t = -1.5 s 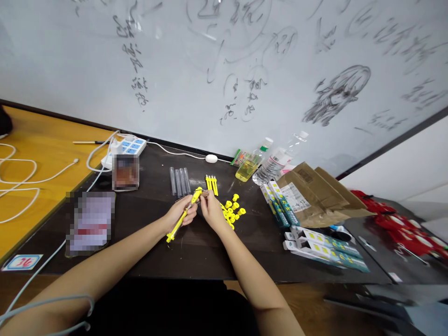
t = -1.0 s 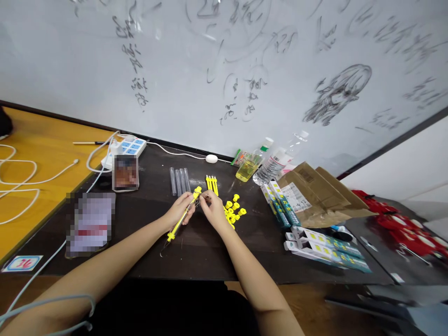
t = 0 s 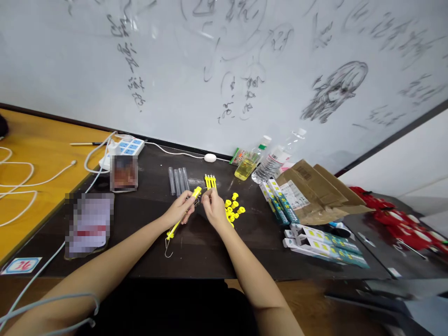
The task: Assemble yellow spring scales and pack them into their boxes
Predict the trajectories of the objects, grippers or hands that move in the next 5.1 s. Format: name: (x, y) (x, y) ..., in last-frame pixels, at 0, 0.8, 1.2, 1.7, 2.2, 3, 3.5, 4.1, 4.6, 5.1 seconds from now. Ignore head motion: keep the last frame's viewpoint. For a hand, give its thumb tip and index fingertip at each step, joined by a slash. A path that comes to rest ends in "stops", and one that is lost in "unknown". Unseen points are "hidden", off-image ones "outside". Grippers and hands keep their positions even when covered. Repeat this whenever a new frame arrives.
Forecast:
yellow spring scale: (184, 214) (184, 214) (184, 214) (185, 214) (182, 214) (179, 213) (179, 211) (179, 210) (187, 199) (190, 199)
small metal ring: (203, 194) hidden hidden hidden (206, 194) (196, 206) (195, 202) (193, 200) hidden hidden
left hand: (195, 195)/(193, 199) (199, 200)/(198, 205) (198, 199)/(199, 205) (199, 201)/(197, 206) (195, 199)/(198, 186) (191, 196)/(192, 185) (189, 193)/(189, 184) (192, 197)/(194, 184) (192, 201)/(197, 188) (191, 202)/(197, 191)
right hand: (208, 195)/(208, 199) (204, 193)/(201, 193) (202, 198)/(198, 193) (202, 200)/(199, 196) (208, 195)/(209, 198) (199, 202)/(202, 199) (200, 196)/(207, 198) (195, 201)/(196, 206) (197, 200)/(195, 200) (196, 202)/(194, 201)

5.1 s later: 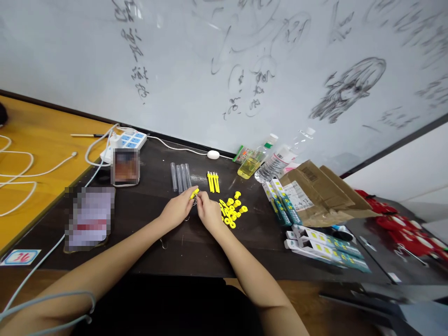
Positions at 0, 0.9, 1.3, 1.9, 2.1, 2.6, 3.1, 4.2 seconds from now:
yellow spring scale: (192, 196) (184, 211) (185, 214) (185, 213) (185, 213) (182, 213) (184, 211) (204, 204)
small metal ring: hidden (200, 193) (199, 192) (202, 192) (202, 192) (201, 188) (203, 182) hidden
left hand: (193, 199)/(199, 188) (196, 192)/(197, 183) (196, 194)/(197, 185) (197, 194)/(200, 186) (197, 194)/(200, 186) (195, 191)/(198, 197) (199, 195)/(200, 184) (206, 206)/(207, 208)
right hand: (198, 199)/(196, 198) (201, 196)/(200, 196) (199, 197)/(198, 200) (201, 197)/(201, 202) (201, 197)/(201, 200) (201, 195)/(202, 199) (210, 189)/(208, 189) (216, 186)/(213, 188)

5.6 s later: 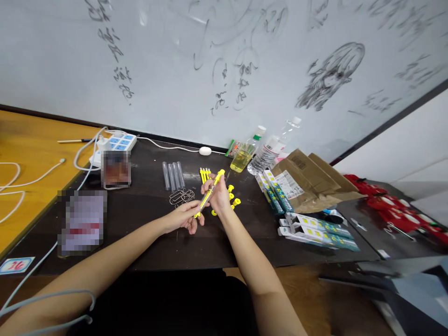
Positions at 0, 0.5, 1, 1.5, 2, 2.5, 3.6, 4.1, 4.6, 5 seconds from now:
yellow spring scale: (209, 193) (216, 189) (212, 189) (222, 189) (230, 187) (228, 187) (212, 183) (197, 203) (202, 185) (214, 187)
left hand: (203, 207)/(208, 207) (203, 212)/(204, 197) (200, 213)/(198, 188) (203, 211)/(203, 201) (205, 216)/(200, 227) (204, 215)/(200, 226) (196, 201)/(192, 212) (200, 209)/(195, 203) (193, 197)/(192, 202) (202, 210)/(197, 222)
right hand: (224, 173)/(211, 179) (234, 170)/(223, 176) (230, 171)/(219, 178) (238, 170)/(227, 175) (253, 169)/(239, 174) (248, 168)/(238, 174) (221, 176)/(212, 179) (203, 185)/(194, 191) (212, 177)/(201, 183) (224, 173)/(217, 178)

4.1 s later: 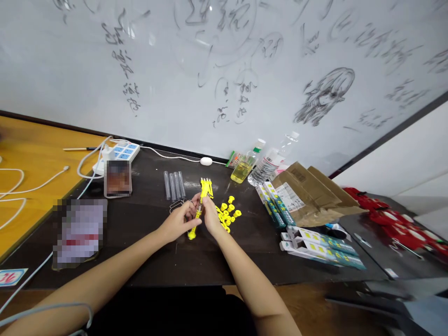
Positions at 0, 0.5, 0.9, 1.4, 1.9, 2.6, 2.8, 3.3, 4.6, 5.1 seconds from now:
yellow spring scale: (198, 214) (203, 195) (215, 198) (214, 196) (225, 193) (186, 201) (191, 206) (189, 207) (192, 201) (194, 206)
long teal and white box: (321, 242) (321, 242) (321, 242) (321, 242) (321, 242) (321, 242) (321, 242) (321, 242) (319, 240) (296, 207)
left hand: (200, 220)/(196, 214) (194, 207)/(193, 213) (203, 222)/(197, 234) (201, 223)/(199, 231) (201, 222)/(199, 229) (192, 202)/(189, 208) (192, 201)/(195, 210) (195, 202)/(197, 197) (193, 208)/(198, 195) (194, 213)/(196, 204)
right hand: (204, 196)/(195, 202) (213, 188)/(202, 194) (226, 184)/(218, 188) (224, 186)/(216, 190) (232, 184)/(224, 188) (213, 190)/(203, 202) (213, 190)/(204, 187) (205, 192)/(201, 185) (320, 240)/(305, 222) (293, 215)/(290, 207)

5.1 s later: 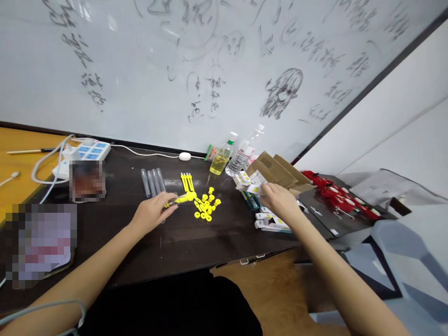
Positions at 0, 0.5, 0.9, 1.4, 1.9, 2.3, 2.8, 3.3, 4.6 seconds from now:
yellow spring scale: (175, 201) (160, 187) (162, 188) (167, 193) (155, 185) (163, 189) (165, 192) (160, 191) hidden
long teal and white box: (265, 190) (180, 223) (184, 229) (185, 228) (189, 214) (191, 217) (190, 222) (188, 210) (199, 210)
left hand: (175, 207)/(177, 199) (159, 194)/(161, 182) (162, 196)/(162, 187) (167, 200)/(167, 188) (161, 192)/(157, 187) (170, 198)/(165, 190) (169, 200)/(166, 191) (165, 196)/(162, 190) (164, 210)/(169, 193)
right hand: (262, 197)/(260, 192) (165, 208)/(161, 188) (170, 208)/(172, 185) (169, 201)/(179, 182) (177, 205)/(173, 182) (174, 209)/(173, 184) (170, 207)/(171, 196) (172, 200)/(180, 189) (169, 216)/(160, 196)

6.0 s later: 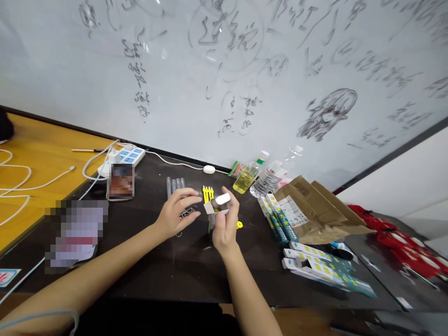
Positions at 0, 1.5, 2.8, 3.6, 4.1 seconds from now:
left hand: (196, 213)/(200, 200) (200, 211)/(206, 207) (219, 218)/(231, 205) (211, 214)/(221, 199) (218, 195)/(218, 187)
right hand: (218, 214)/(225, 190) (213, 216)/(221, 192) (215, 213)/(230, 199) (217, 212)/(230, 199) (224, 212)/(223, 199)

